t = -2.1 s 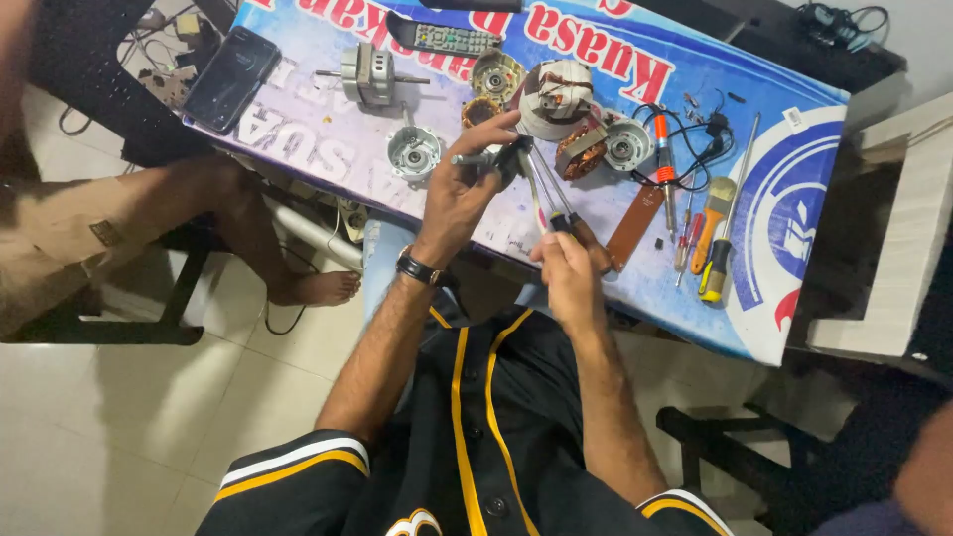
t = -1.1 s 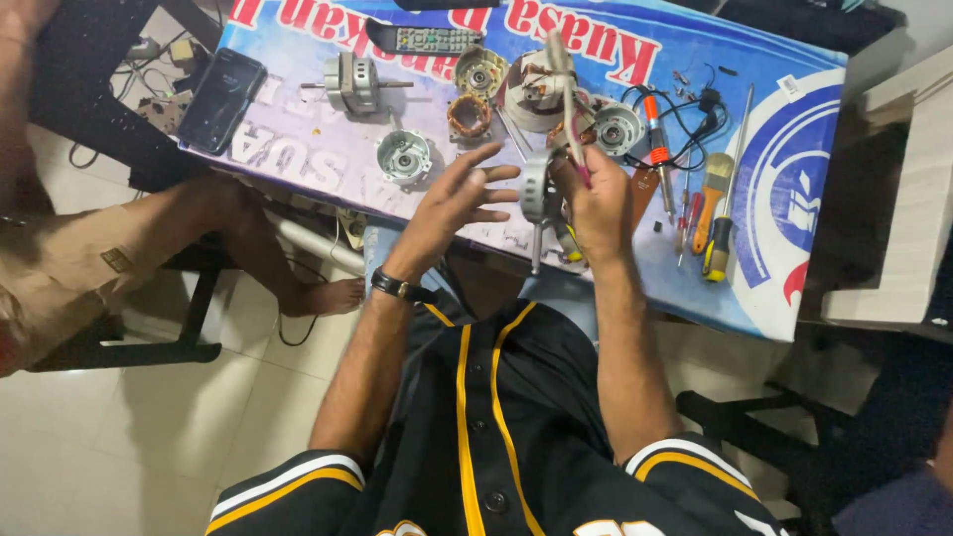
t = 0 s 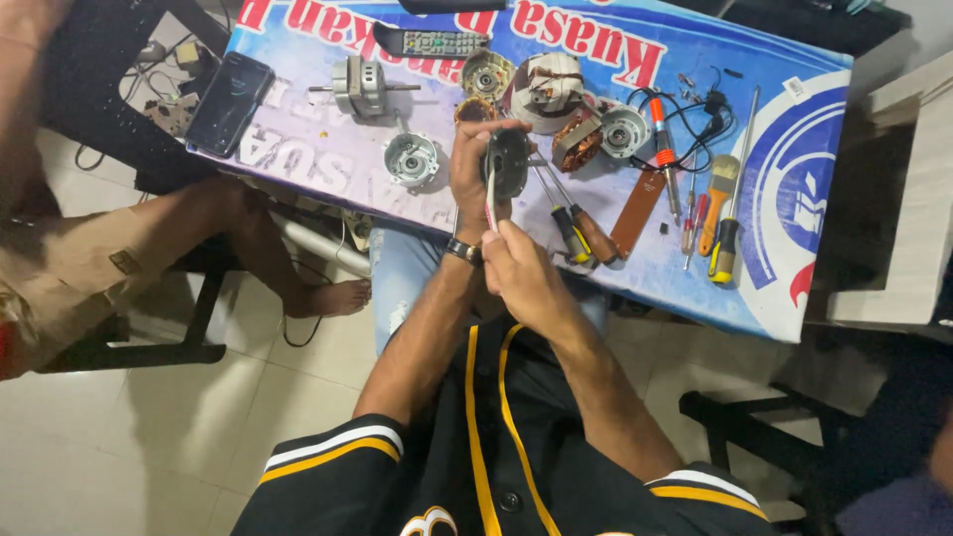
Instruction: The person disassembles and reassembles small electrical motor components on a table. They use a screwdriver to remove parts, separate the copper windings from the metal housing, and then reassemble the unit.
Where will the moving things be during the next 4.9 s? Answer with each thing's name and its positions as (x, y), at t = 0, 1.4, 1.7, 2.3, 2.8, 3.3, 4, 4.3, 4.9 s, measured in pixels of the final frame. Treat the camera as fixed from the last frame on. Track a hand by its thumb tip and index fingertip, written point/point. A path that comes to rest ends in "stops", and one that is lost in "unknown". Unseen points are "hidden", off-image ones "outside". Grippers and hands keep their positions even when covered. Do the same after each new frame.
pink and white toothbrush: (491, 203) (515, 191) (490, 226) (520, 203) (531, 250) (479, 204) stops
dark gray motor end cover with rod: (506, 162) (479, 167) (490, 170) (449, 182) (501, 226) (546, 180) (511, 190) (525, 186) (522, 197)
left hand: (483, 134)/(498, 130) (469, 127)/(481, 128) (482, 140)/(492, 142) (422, 152)/(442, 144) (488, 180)/(518, 185) (464, 162)/(471, 165) (475, 201)/(457, 185) (474, 201)/(456, 179) (462, 197)/(447, 181)
right hand: (484, 236)/(489, 260) (530, 213)/(529, 199) (502, 259)/(504, 280) (535, 222)/(543, 191) (548, 260)/(516, 285) (565, 229)/(547, 248) (531, 229)/(519, 246) (547, 214)/(542, 230) (547, 249)/(512, 256)

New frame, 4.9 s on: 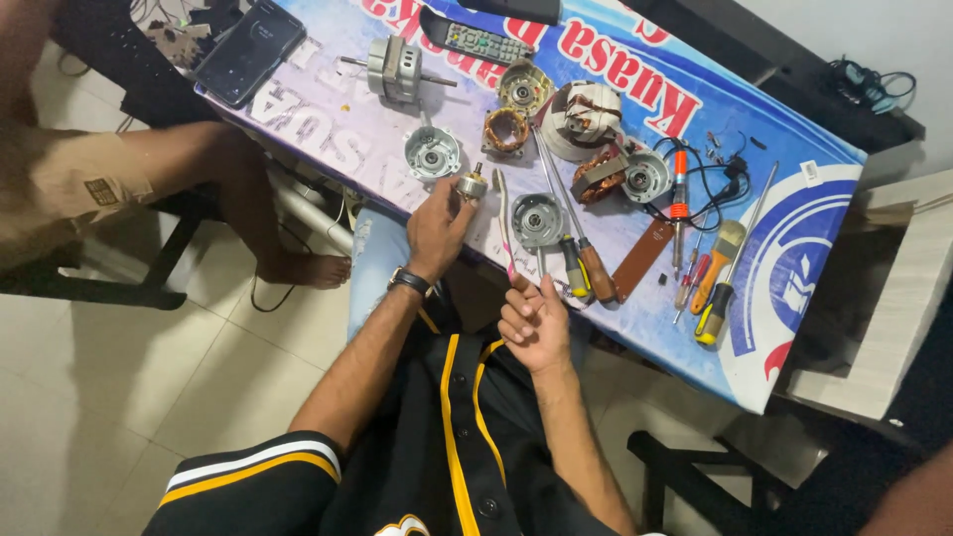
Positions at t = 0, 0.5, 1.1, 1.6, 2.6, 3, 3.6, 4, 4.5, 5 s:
dark gray motor end cover with rod: (536, 220) (536, 220) (536, 220) (536, 220) (544, 222) (538, 197) (526, 215) (528, 225) (545, 232) (575, 255)
motor rotor with shaft: (472, 188) (473, 193) (480, 243) (521, 258) (629, 299) (623, 289) (607, 286) (600, 288) (577, 282) (586, 272)
left hand: (477, 204)/(464, 184) (473, 212)/(464, 190) (488, 266)/(484, 232) (516, 278)/(523, 243) (528, 217)/(515, 212) (524, 202)/(508, 207) (509, 213)/(493, 180) (515, 225)/(499, 181) (549, 251)/(543, 212) (571, 277)/(576, 242)
right hand: (550, 276)/(514, 275) (521, 266)/(501, 260) (490, 296)/(477, 291) (494, 311)/(495, 297) (624, 302)/(631, 288) (606, 294)/(635, 274) (586, 292)/(630, 265) (576, 292)/(623, 267) (582, 281)/(589, 265) (615, 270)/(606, 248)

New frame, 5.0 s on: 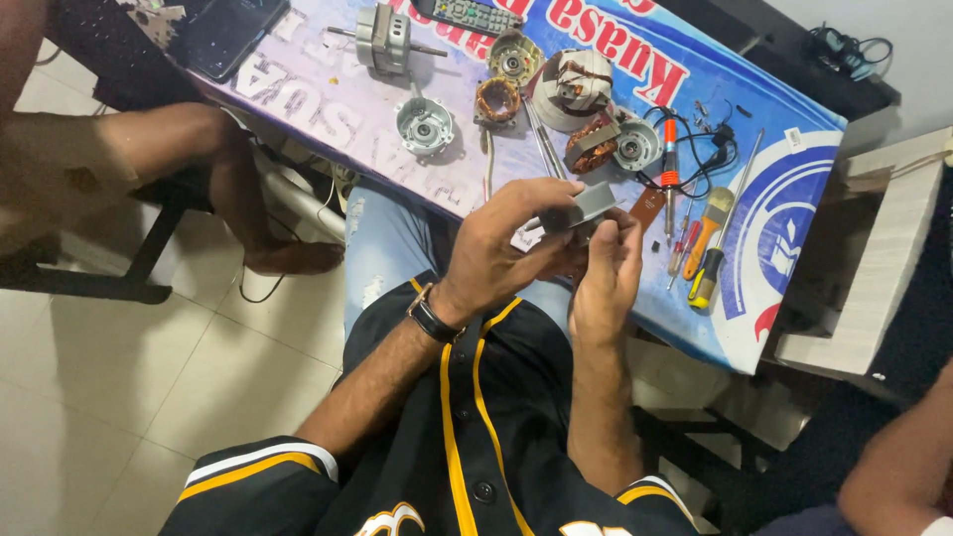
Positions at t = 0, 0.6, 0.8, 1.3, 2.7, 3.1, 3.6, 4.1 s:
dark gray motor end cover with rod: (578, 207) (558, 209) (563, 219) (572, 218) (518, 199) (491, 210) (455, 213) (480, 192)
motor rotor with shaft: (587, 231) (550, 231) (555, 241) (569, 236) (534, 190) (502, 197) (464, 200) (487, 178)
stator with copper windings and yellow insulation: (497, 103) (497, 103) (497, 103) (497, 103) (497, 103) (497, 103) (496, 103) (632, 124)
left hand: (573, 233)/(579, 195) (534, 200)/(528, 152) (543, 214)/(536, 163) (554, 234)/(561, 176) (504, 218)/(515, 198) (467, 225)/(481, 206) (434, 234)/(444, 209) (459, 211)/(470, 192)
right hand: (614, 228)/(603, 210) (553, 261)/(603, 190) (550, 269)/(581, 204) (575, 253)/(595, 201) (558, 210)/(539, 202) (547, 184)/(528, 185) (506, 107)/(512, 112) (629, 130)/(610, 95)

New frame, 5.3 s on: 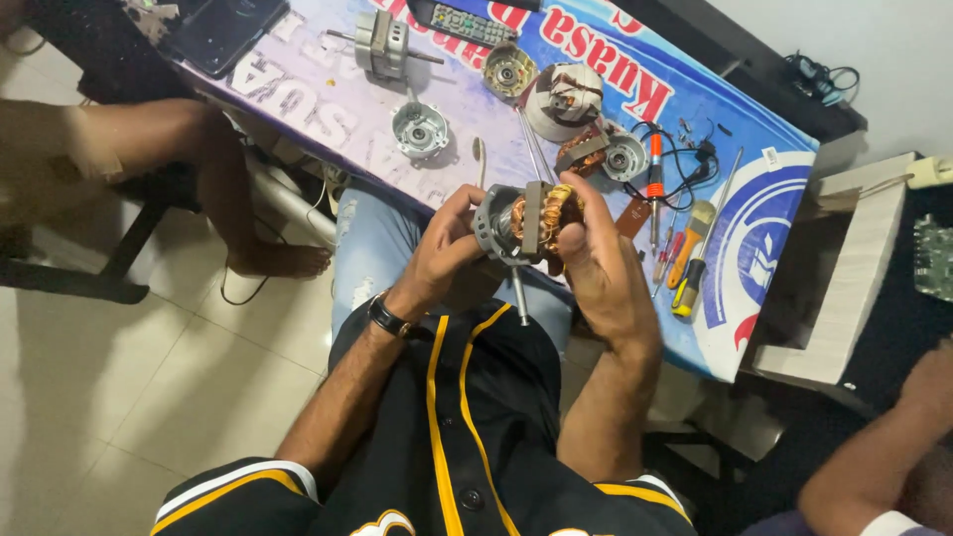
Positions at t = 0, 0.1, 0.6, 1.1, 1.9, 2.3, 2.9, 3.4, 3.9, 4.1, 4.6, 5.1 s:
dark gray motor end cover with rod: (500, 225) (499, 225) (497, 229) (495, 241) (490, 242) (489, 232) (493, 227) (490, 230) stops
motor rotor with shaft: (511, 222) (506, 224) (520, 234) (534, 245) (534, 243) (499, 232) (509, 222) (506, 227) hidden hidden hidden hidden
stator with copper windings and yellow insulation: (542, 219) (540, 222) (540, 218) (539, 242) (538, 240) (552, 226) (583, 218) (548, 217) (521, 213) (526, 215) (531, 206) (519, 223)
left hand: (492, 233)/(502, 208) (494, 236)/(504, 208) (489, 238)/(497, 202) (516, 272)/(522, 212) (517, 274)/(523, 213) (510, 268)/(515, 209) (511, 255)/(506, 196) (508, 248)/(500, 187) (506, 248)/(501, 186) (513, 260)/(517, 203) (518, 250)/(516, 194) (519, 250)/(517, 196)
right hand: (576, 225)/(560, 164) (511, 270)/(558, 165) (508, 272)/(565, 181) (506, 298)/(546, 196) (509, 299)/(546, 195) (528, 282)/(573, 180) (654, 198)/(562, 170) (609, 179)/(521, 171) (516, 240)/(536, 167) (541, 236)/(549, 177) (525, 241)/(563, 158) (511, 264)/(540, 178)

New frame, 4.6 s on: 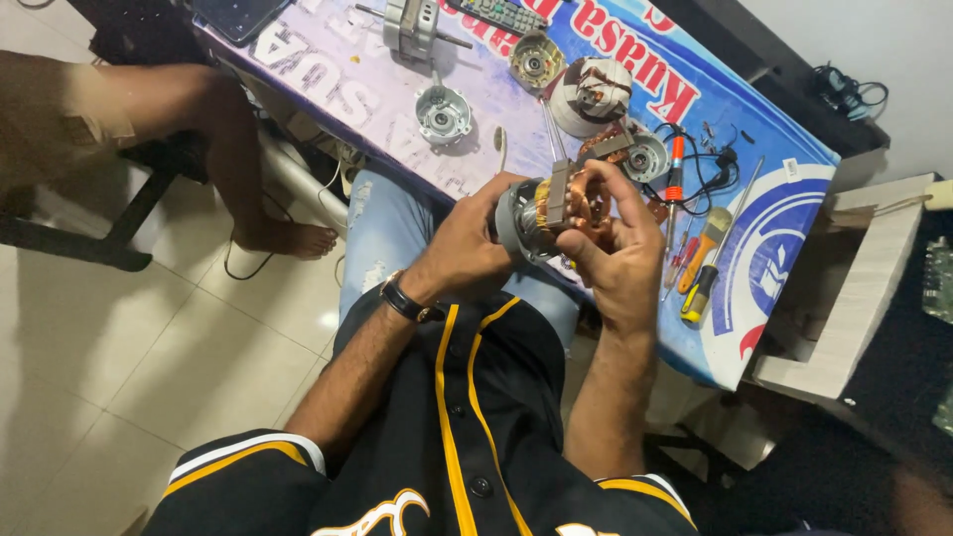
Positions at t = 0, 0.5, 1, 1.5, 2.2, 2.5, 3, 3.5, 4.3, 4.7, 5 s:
dark gray motor end cover with rod: (517, 222) (512, 225) (511, 234) (511, 232) (498, 224) (517, 222) (552, 193) (549, 188) (375, 168) (359, 201) (367, 204)
motor rotor with shaft: hidden hidden hidden hidden (540, 230) (545, 236) (552, 245) (559, 228) hidden hidden hidden
stator with copper windings and yellow insulation: (567, 203) (552, 220) (551, 236) (553, 232) (532, 227) (551, 237) (556, 224) (557, 216) (383, 192) (369, 217) (378, 218)
left hand: (541, 245)/(543, 189) (543, 246)/(545, 191) (542, 265)/(555, 219) (544, 264)/(556, 214) (545, 260)/(549, 182) (550, 248)/(566, 161) (535, 259)/(552, 155) (545, 247)/(547, 162) (377, 197)/(372, 164) (369, 213)/(354, 195) (386, 214)/(370, 197)
right hand: (553, 237)/(596, 156) (534, 259)/(571, 174) (534, 284)/(565, 186) (525, 276)/(562, 184) (605, 274)/(609, 224) (549, 261)/(562, 223) (543, 252)/(601, 202) (562, 237)/(573, 198) (467, 176)/(482, 143) (433, 152)/(446, 137) (458, 146)/(466, 139)

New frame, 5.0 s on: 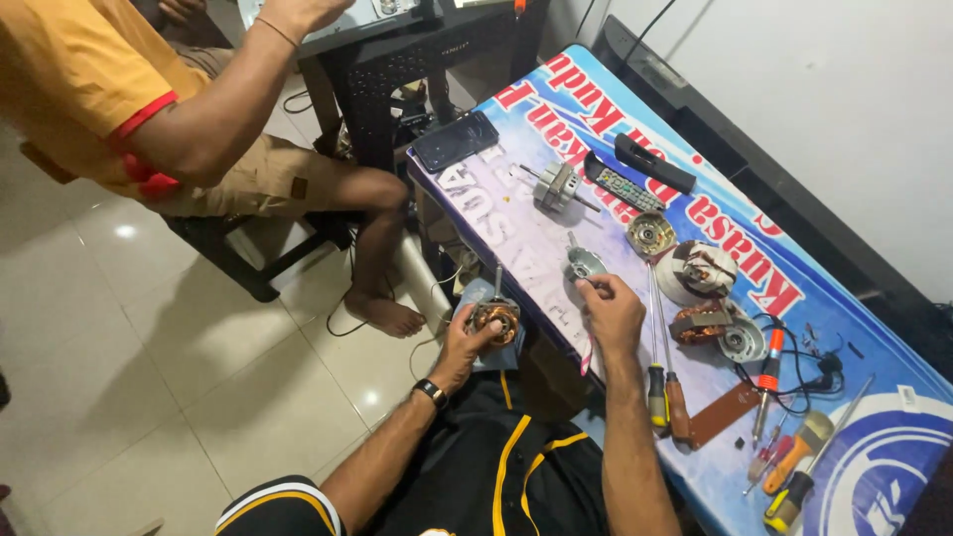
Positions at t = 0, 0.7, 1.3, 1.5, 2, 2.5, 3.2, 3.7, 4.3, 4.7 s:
dark gray motor end cover with rod: (490, 308) (489, 311) (541, 274) (569, 254) (578, 267) (577, 271) (577, 267) (587, 255) stops
stator with copper windings and yellow insulation: (494, 322) (495, 323) (539, 291) (569, 269) (579, 281) (578, 284) (580, 282) (589, 268) stops
shiny silver motor end cover: (585, 266) (607, 267) (626, 269) (629, 268) (634, 272) (633, 276) (641, 281) (642, 280) (630, 280) (634, 283)
left hand: (504, 321)/(492, 303) (502, 318)/(493, 305) (552, 289)/(544, 265) (586, 274)/(569, 247) (595, 293)/(576, 263) (595, 296)/(576, 267) (595, 291)/(575, 267) (605, 271)/(588, 254) stops
right hand: (579, 285)/(586, 281) (623, 275)/(618, 281) (648, 280)/(630, 288) (650, 278)/(631, 287) (634, 273)/(630, 292) (635, 278)/(633, 296) (636, 287)/(633, 296) (632, 290)/(633, 296) (616, 291)/(624, 296) (618, 296)/(630, 297)

